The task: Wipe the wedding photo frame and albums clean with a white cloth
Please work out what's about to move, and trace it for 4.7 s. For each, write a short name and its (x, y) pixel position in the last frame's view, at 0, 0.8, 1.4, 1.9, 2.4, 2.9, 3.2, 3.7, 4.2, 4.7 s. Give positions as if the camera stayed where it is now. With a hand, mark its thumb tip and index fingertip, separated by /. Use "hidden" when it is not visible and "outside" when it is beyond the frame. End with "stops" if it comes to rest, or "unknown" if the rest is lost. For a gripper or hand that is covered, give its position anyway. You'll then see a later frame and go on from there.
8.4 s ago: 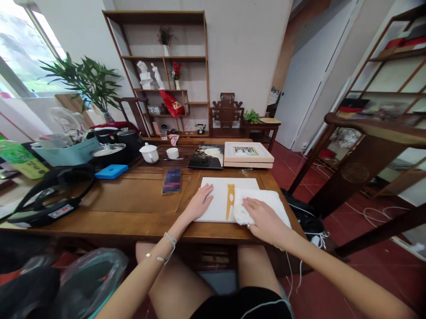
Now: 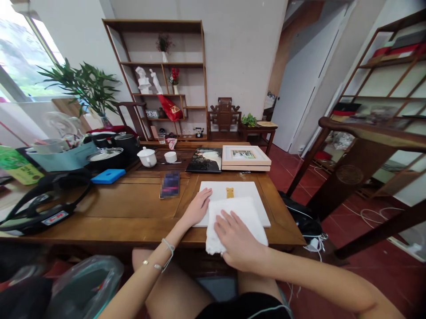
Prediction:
white cloth: (236, 225) (227, 225) (211, 180) (254, 183) (265, 219) (254, 189) (264, 214) (254, 189) (256, 204) (256, 196)
right hand: (223, 245)/(214, 224) (214, 237)/(211, 224) (199, 186)/(203, 186) (243, 187)/(242, 184) (262, 230)/(245, 219) (252, 206)/(238, 192) (264, 231)/(243, 218) (247, 205)/(236, 185) (244, 214)/(235, 194) (247, 212)/(236, 192)

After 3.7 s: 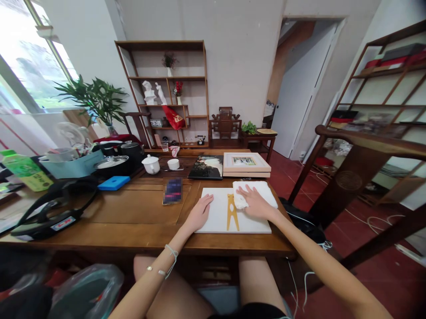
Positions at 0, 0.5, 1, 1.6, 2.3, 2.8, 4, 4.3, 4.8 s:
white cloth: (255, 195) (257, 210) (257, 202) (251, 191) (240, 199) (240, 213) (231, 204) (226, 236) (225, 191)
right hand: (248, 211)/(237, 192) (245, 220)/(236, 200) (248, 218)/(237, 198) (237, 199)/(234, 186) (231, 208)/(221, 197) (230, 234)/(218, 211) (215, 219)/(215, 200) (208, 256)/(205, 226) (209, 188)/(213, 193)

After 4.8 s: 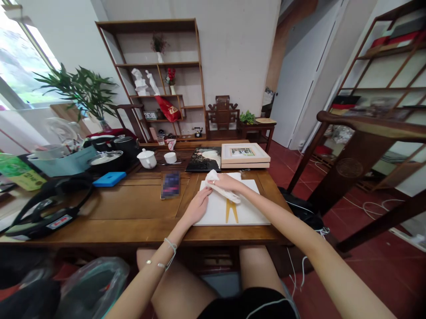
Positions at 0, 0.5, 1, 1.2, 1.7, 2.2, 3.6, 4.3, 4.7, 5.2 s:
white cloth: (224, 183) (228, 182) (253, 188) (262, 214) (253, 181) (260, 209) (243, 192) (242, 184) (239, 208) (236, 185)
right hand: (207, 181)/(212, 185) (217, 182)/(221, 185) (246, 202)/(235, 191) (261, 229)/(239, 210) (246, 196)/(236, 180) (254, 216)/(243, 206) (228, 198)/(222, 189) (227, 182)/(225, 182) (228, 230)/(215, 209) (225, 195)/(219, 182)

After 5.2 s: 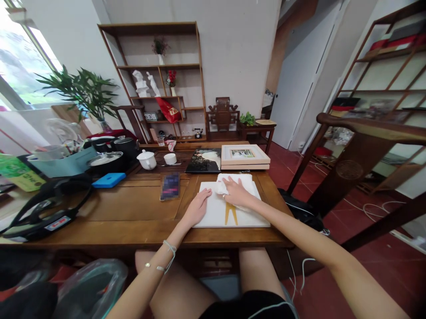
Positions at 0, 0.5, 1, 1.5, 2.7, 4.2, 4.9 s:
white cloth: (235, 187) (229, 216) (221, 218) (231, 193) (241, 218) (243, 188) (247, 196)
right hand: (224, 198)/(218, 184) (214, 236)/(210, 211) (203, 243)/(203, 214) (214, 192)/(217, 192) (229, 239)/(218, 216) (234, 183)/(231, 182) (235, 192)/(233, 186)

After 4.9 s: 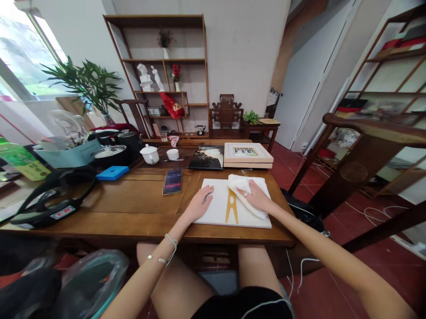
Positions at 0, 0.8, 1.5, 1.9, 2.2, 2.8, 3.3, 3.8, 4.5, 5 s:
white cloth: (250, 193) (245, 201) (237, 212) (233, 187) (222, 215) (233, 189) (229, 180) (250, 181) (240, 202) (252, 201)
left hand: (212, 196)/(216, 191) (213, 195)/(216, 189) (210, 197)/(216, 189) (209, 191)/(215, 188) (205, 186)/(213, 187) (211, 192)/(215, 189) stops
right hand: (238, 188)/(235, 182) (235, 206)/(229, 189) (227, 233)/(216, 211) (219, 204)/(218, 186) (204, 242)/(203, 216) (220, 187)/(221, 186) (218, 183)/(220, 180) (238, 190)/(236, 183) (234, 200)/(231, 192) (240, 215)/(233, 200)

